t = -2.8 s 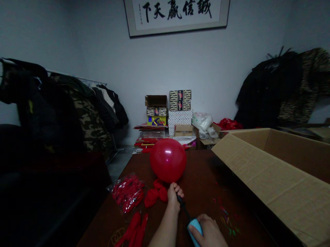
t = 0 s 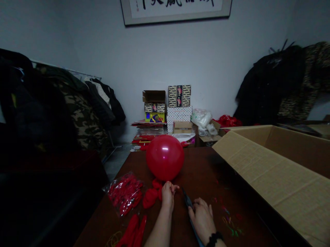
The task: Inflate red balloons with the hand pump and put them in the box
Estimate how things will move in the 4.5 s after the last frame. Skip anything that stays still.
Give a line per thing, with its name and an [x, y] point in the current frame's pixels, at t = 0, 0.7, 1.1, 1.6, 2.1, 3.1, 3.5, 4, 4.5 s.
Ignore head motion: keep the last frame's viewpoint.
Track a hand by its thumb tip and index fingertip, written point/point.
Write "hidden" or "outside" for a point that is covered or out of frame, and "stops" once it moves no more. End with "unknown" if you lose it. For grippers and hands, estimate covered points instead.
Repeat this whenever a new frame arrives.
inflated red balloon: [165, 158] [165, 159] [167, 151] [188, 151] [189, 170] [187, 161] [184, 167] [189, 167] [194, 171]
blue and black hand pump: [193, 218] outside stops
small rubber band: hidden hidden hidden hidden hidden hidden hidden [219, 194] [214, 186]
left hand: [170, 180]/[171, 189] [171, 180]/[172, 189] [175, 175]/[177, 186] [179, 180]/[180, 186] [174, 182]/[177, 182] [193, 170]/[195, 172] [193, 172]/[195, 173] [186, 172]/[187, 174] [184, 174]/[186, 175]
right hand: [191, 206]/[190, 210] [188, 192]/[181, 179] [178, 186]/[168, 175] [178, 177]/[172, 173] [176, 179]/[172, 176] [195, 180]/[193, 156] [216, 179]/[216, 175] [219, 195]/[219, 191] [214, 184]/[215, 186]

